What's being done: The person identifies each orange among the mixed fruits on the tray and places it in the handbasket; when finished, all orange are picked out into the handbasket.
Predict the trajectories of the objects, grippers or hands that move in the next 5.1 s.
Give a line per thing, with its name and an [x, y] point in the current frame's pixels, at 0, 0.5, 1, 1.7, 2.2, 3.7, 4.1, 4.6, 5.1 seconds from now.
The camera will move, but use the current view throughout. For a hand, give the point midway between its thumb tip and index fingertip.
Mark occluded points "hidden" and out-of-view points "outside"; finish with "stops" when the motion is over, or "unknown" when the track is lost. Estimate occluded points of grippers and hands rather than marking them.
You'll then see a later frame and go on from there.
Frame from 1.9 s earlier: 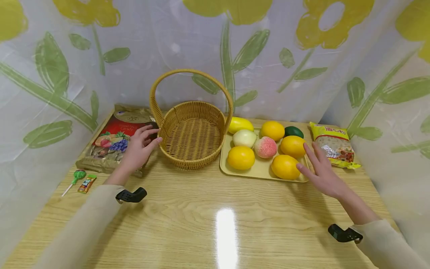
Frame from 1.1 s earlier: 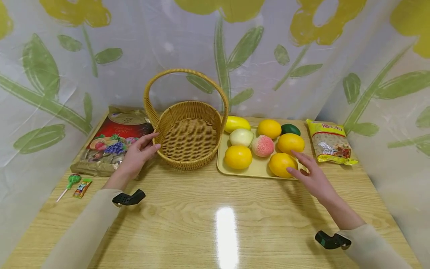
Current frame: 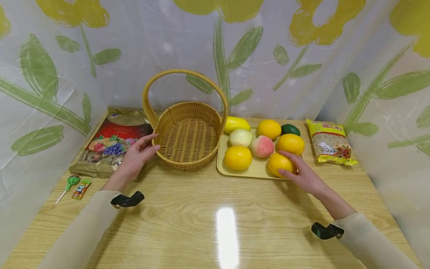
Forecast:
yellow-orange citrus fruit: [282, 165] [281, 165] [282, 160] [232, 144] [193, 126] [183, 125] stops
right hand: [273, 160] [273, 161] [272, 155] [224, 135] [185, 118] [178, 113] [174, 112] [191, 138] [244, 148]

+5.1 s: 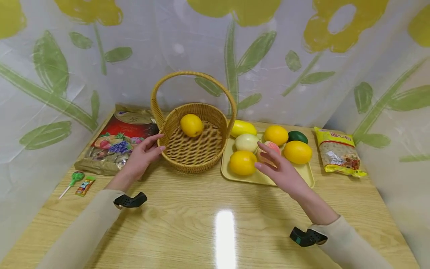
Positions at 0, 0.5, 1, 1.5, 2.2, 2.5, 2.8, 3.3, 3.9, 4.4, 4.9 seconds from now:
yellow-orange citrus fruit: [243, 163] [243, 163] [243, 163] [244, 164] [244, 165] [244, 166] [245, 166] [245, 166] [245, 161] [248, 144] [227, 134]
right hand: [251, 153] [255, 157] [246, 158] [242, 161] [237, 160] [237, 160] [237, 161] [237, 161] [237, 155] [239, 138] [219, 125]

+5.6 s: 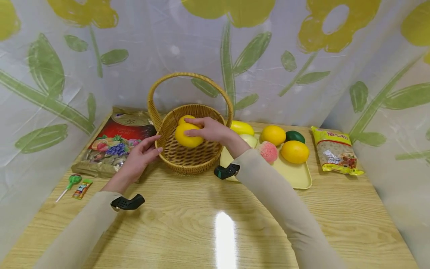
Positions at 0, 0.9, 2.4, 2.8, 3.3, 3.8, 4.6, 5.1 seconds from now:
yellow-orange citrus fruit: [189, 135] [176, 145] stops
right hand: [180, 127] [168, 138] [173, 138] [185, 143] [228, 155] [284, 145] [292, 143] [291, 144]

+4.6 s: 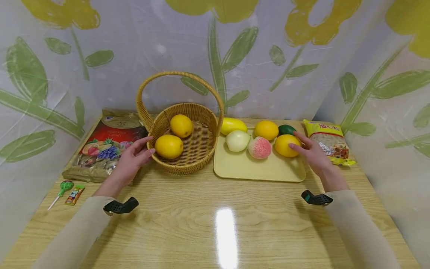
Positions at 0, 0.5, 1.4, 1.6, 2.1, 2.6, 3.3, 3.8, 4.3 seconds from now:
yellow-orange citrus fruit: [287, 146] [287, 145] [287, 148] [287, 148] [286, 149] [286, 149] [285, 149] [286, 136] [247, 137]
right hand: [285, 137] [283, 139] [280, 141] [280, 141] [279, 142] [279, 142] [278, 141] [279, 128] [240, 130]

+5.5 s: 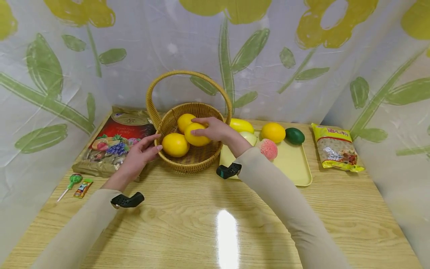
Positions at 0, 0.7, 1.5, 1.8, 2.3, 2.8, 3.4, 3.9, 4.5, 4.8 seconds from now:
right hand: [187, 126] [190, 123] [189, 130] [189, 128] [190, 128] [189, 128] [192, 128] [211, 144] [272, 124] [277, 125]

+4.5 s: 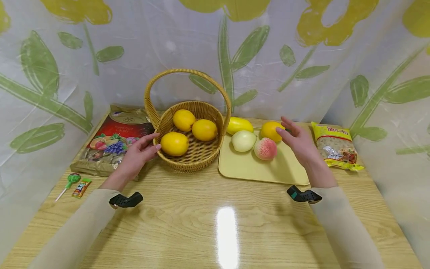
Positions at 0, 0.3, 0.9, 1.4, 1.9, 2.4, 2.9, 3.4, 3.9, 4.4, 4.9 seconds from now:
yellow-orange citrus fruit: [272, 132] [272, 132] [272, 132] [271, 131] [271, 131] [271, 131] [271, 131] [270, 131] [273, 128] [280, 120] [276, 131]
right hand: [271, 123] [277, 124] [271, 122] [265, 127] [264, 127] [263, 128] [263, 127] [262, 127] [264, 123] [272, 113] [268, 122]

